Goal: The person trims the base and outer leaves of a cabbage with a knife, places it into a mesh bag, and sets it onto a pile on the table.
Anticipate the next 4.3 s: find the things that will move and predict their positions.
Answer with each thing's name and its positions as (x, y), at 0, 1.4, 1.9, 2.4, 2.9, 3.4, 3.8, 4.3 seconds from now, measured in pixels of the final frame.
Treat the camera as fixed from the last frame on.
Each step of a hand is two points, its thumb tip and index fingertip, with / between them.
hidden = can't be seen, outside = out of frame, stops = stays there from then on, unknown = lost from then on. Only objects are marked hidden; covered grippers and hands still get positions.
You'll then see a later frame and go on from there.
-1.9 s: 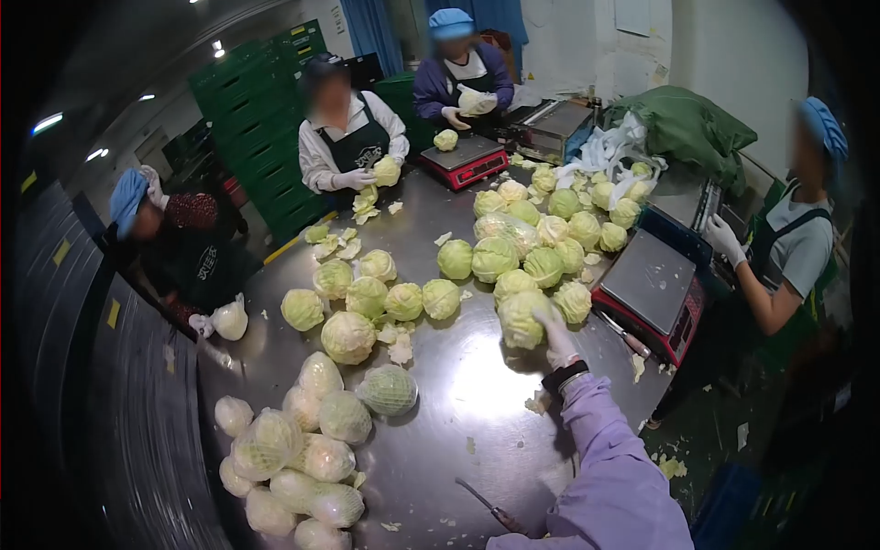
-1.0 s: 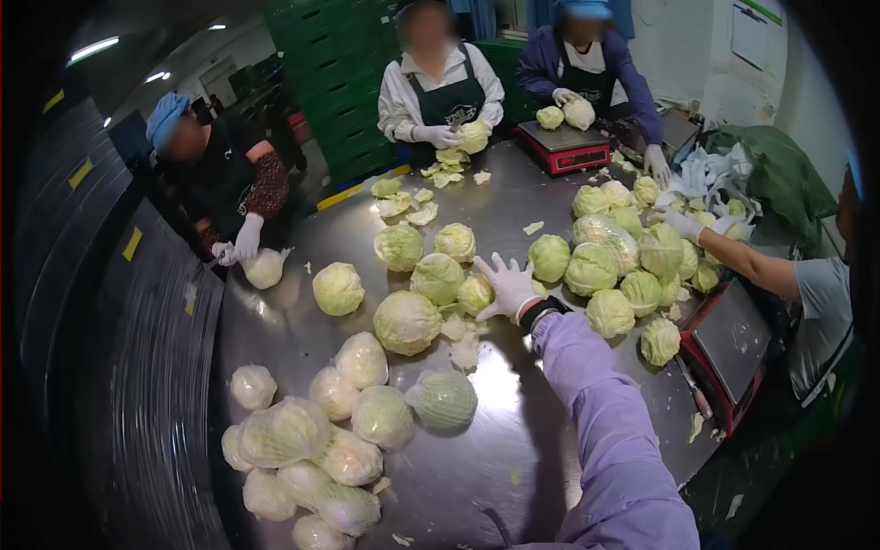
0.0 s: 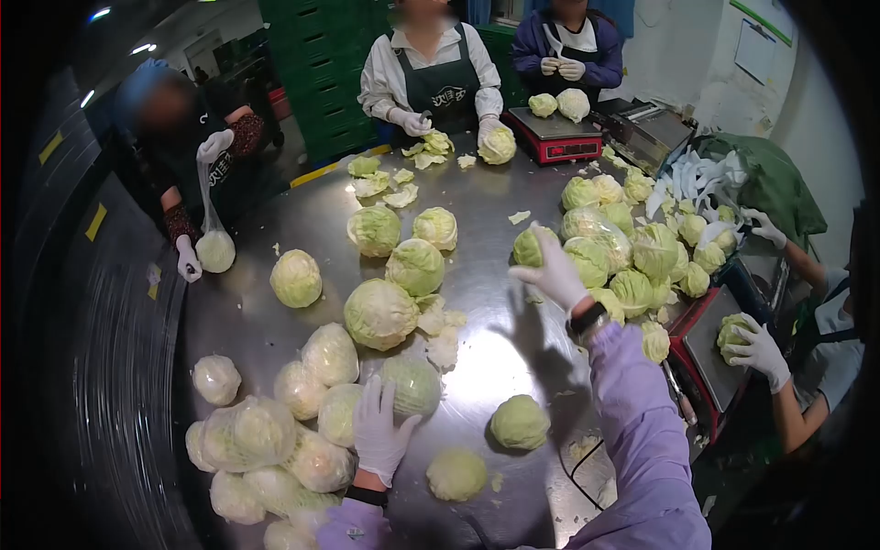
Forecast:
curved knife: (478, 532) (478, 532) (478, 532) (478, 532) (559, 529) outside (549, 548) (547, 514)
large pale green cabbage: (415, 267) (430, 273) (572, 432) outside outside outside outside outside
round green cabbage: (520, 422) (482, 491) (474, 485) stops
smooth darker green cabbage: (532, 249) (402, 465) stops
left hand: (419, 421)/(396, 385) (485, 470)/(479, 443) (476, 533)/(469, 506) outside outside outside/(547, 539) outside/(545, 537) outside/(562, 537)
right hand: (514, 272)/(538, 224) (429, 276)/(450, 248) (581, 443)/(582, 407) outside outside outside outside outside/(574, 548)

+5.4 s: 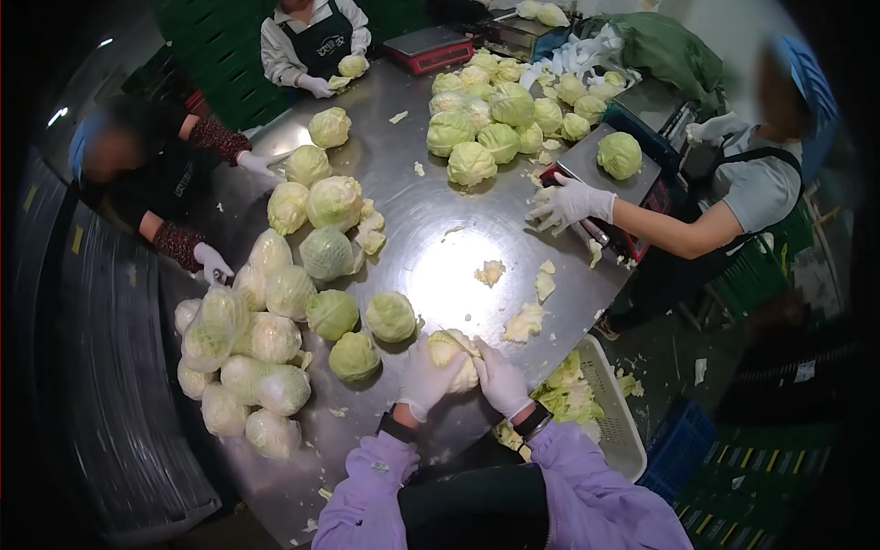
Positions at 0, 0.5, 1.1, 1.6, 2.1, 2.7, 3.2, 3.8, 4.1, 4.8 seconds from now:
curved knife: (465, 346) (471, 334) (488, 361) (457, 392) (452, 377) (494, 375) (510, 380) (498, 327) (502, 304) (427, 332)
large pale green cabbage: (452, 360) (454, 353) (433, 378) (468, 393) (445, 404) (392, 403) (453, 395) (475, 347) (511, 236) (518, 175)
round green cabbage: (390, 316) (390, 316) (390, 316) (390, 316) (390, 316) (390, 316) (390, 316) (390, 316) (390, 316) (410, 356)
bunch of outer cabbage leaves: hidden hidden (470, 382) (479, 404) (490, 429) (519, 415) (577, 394) (577, 394) hidden hidden
left hand: (464, 359)/(426, 336) (462, 344)/(426, 328) (425, 398)/(406, 357) (475, 422)/(457, 372) (458, 437)/(434, 389) (387, 411)/(367, 381) (453, 425)/(464, 401) (442, 393)/(427, 364) (410, 392)/(404, 376) (415, 367)/(380, 338)
right hand: (475, 363)/(478, 342) (480, 343)/(479, 336) (477, 377)/(476, 370) (480, 401)/(485, 376) (454, 394)/(452, 368) (500, 393)/(491, 383) (507, 388)/(487, 367) (518, 343)/(478, 356) (546, 269)/(515, 267) (435, 367)/(434, 339)

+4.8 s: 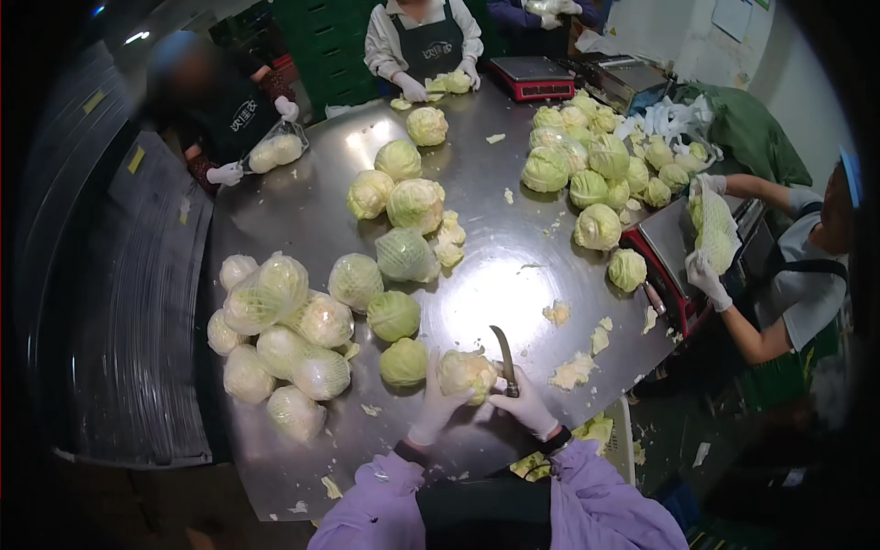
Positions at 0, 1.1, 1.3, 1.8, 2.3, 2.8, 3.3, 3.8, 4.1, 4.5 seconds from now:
curved knife: (507, 363) (560, 415) (558, 407) (578, 411) (562, 415) (588, 407) (597, 398) (541, 387) (503, 410) (500, 399)
round green cabbage: (466, 377) (509, 450) (515, 433) (523, 429) (521, 429) (521, 439) (507, 437) (501, 420) (491, 417) (486, 414)
left hand: (473, 390)/(441, 352) (519, 496)/(503, 419) (524, 486)/(502, 407) (531, 478)/(495, 395) (527, 461)/(506, 397) (517, 465)/(509, 404) (497, 443)/(510, 423) (502, 438)/(482, 394) (501, 429)/(480, 399) (494, 422)/(478, 400)
right hand: (489, 394)/(494, 367) (563, 423)/(540, 444) (549, 422)/(526, 417) (547, 447)/(547, 403) (539, 445)/(554, 413) (565, 427)/(560, 434) (586, 417)/(575, 403) (539, 418)/(538, 391) (519, 430)/(528, 399) (514, 418)/(517, 402)

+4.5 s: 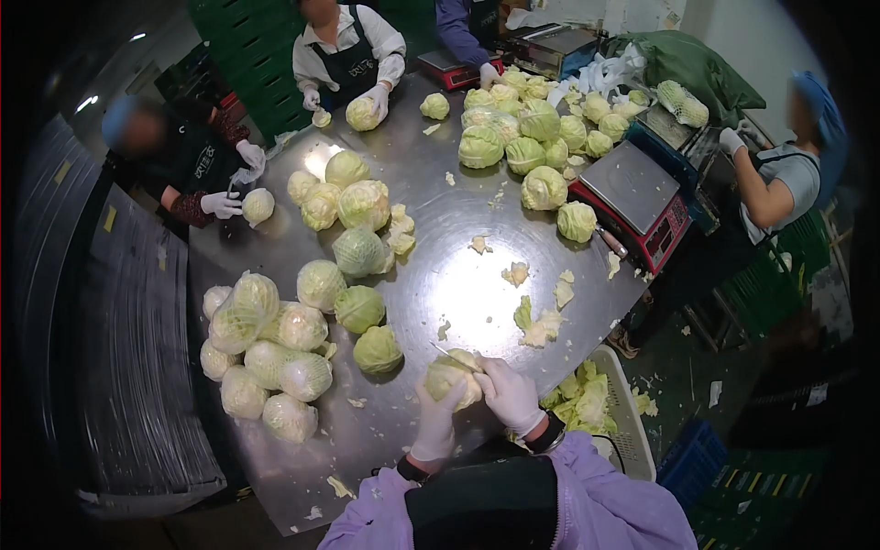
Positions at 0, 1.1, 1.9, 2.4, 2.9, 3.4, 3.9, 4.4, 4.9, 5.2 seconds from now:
curved knife: (461, 360) (539, 315) (507, 340) (508, 359) (466, 383) (459, 370) (527, 331) (471, 373) (509, 338) (492, 356)
round green cabbage: (454, 379) (454, 378) (450, 372) (464, 388) (460, 387) (461, 385) (462, 384) (468, 385) (472, 395) (471, 395)
loose green cabbage leaf: hidden (488, 336) (413, 369) stops
left hand: (459, 384)/(443, 367) (456, 404)/(444, 357) (413, 374)/(453, 361) (476, 418)/(448, 357) (437, 381)/(451, 367) (441, 378)/(455, 371) (446, 384)/(458, 366) (474, 393)/(464, 363) (471, 413)/(465, 367) (467, 416)/(467, 369)
right hand: (478, 377)/(479, 362) (535, 329)/(520, 337) (515, 361)/(507, 336) (509, 373)/(488, 373) (485, 402)/(486, 363) (479, 388)/(475, 359) (534, 340)/(522, 335) (488, 386)/(488, 355) (510, 353)/(516, 346) (495, 402)/(491, 355)

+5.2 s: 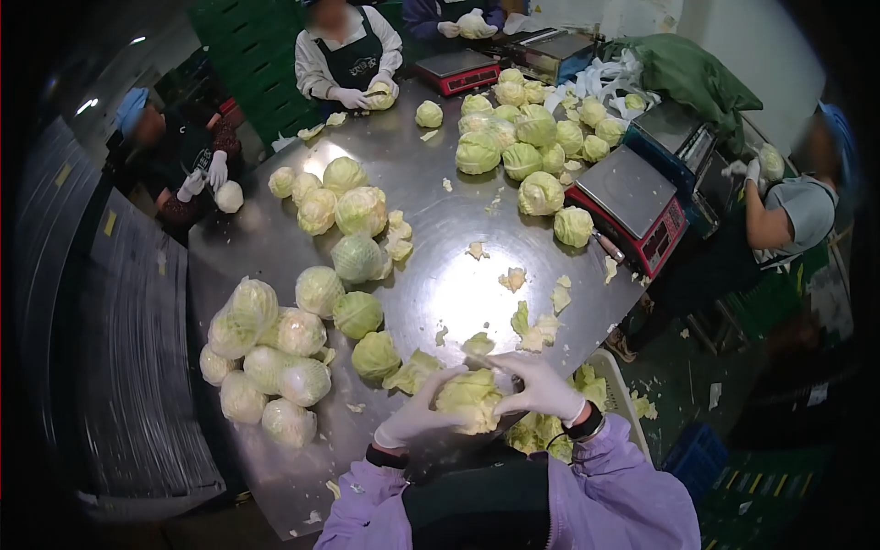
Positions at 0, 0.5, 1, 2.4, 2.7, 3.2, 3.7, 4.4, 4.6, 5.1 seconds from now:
curved knife: (488, 362) (525, 324) (514, 349) (500, 366) (529, 349) (462, 383) (452, 372) (451, 368) (471, 356) (567, 311)
round green cabbage: (467, 400) (465, 418) (479, 379) (470, 381) (469, 394) (454, 387) (453, 382) (452, 378) (456, 382) (481, 413)
left hand: (464, 421)/(463, 374) (454, 427)/(469, 383) (454, 379)/(455, 350) (459, 392)/(461, 367) (454, 391)/(466, 373) (418, 376)/(458, 370) (419, 374)/(459, 366) (413, 370)/(458, 362) (416, 370)/(461, 365) (472, 426)/(479, 370)
right hand: (491, 407)/(487, 360) (507, 349)/(509, 357) (502, 372)/(490, 369) (477, 401)/(496, 353) (508, 374)/(511, 361) (486, 401)/(484, 364) (477, 385)/(474, 358) (477, 384)/(475, 348) (485, 369)/(481, 343) (546, 316)/(540, 313)

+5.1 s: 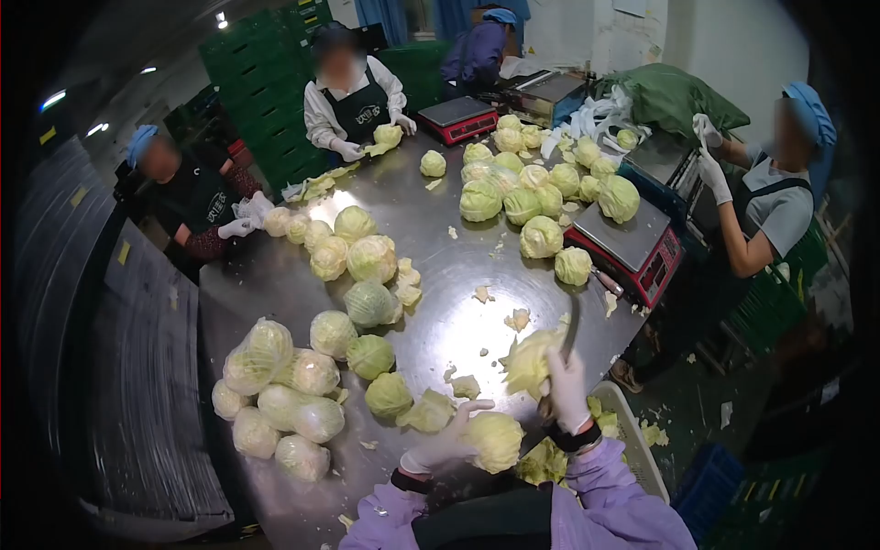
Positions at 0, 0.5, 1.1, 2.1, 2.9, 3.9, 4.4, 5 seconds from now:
curved knife: (568, 344) (539, 389) (526, 393) (514, 397) (527, 400) (547, 292) (489, 292) (490, 345)
round green cabbage: (491, 441) (480, 413) (486, 422) (485, 418) (490, 425) (532, 269) (519, 177) (519, 177)
loose green cabbage leaf: (428, 411) (428, 411) (428, 411) (428, 411) (428, 411) (428, 411) (428, 411) (477, 375)
left hand: (483, 452)/(488, 403) (492, 440)/(470, 387) (506, 444)/(468, 396) (505, 437)/(475, 400) (507, 438)/(479, 407) (392, 420)/(390, 413) (391, 409)/(354, 390) (357, 401)/(372, 384)
right hand: (548, 349)/(543, 348) (526, 428)/(532, 394) (516, 426)/(506, 406) (509, 432)/(508, 401) (513, 432)/(517, 415) (548, 263)/(537, 280) (476, 306)/(480, 291) (500, 367)/(498, 350)

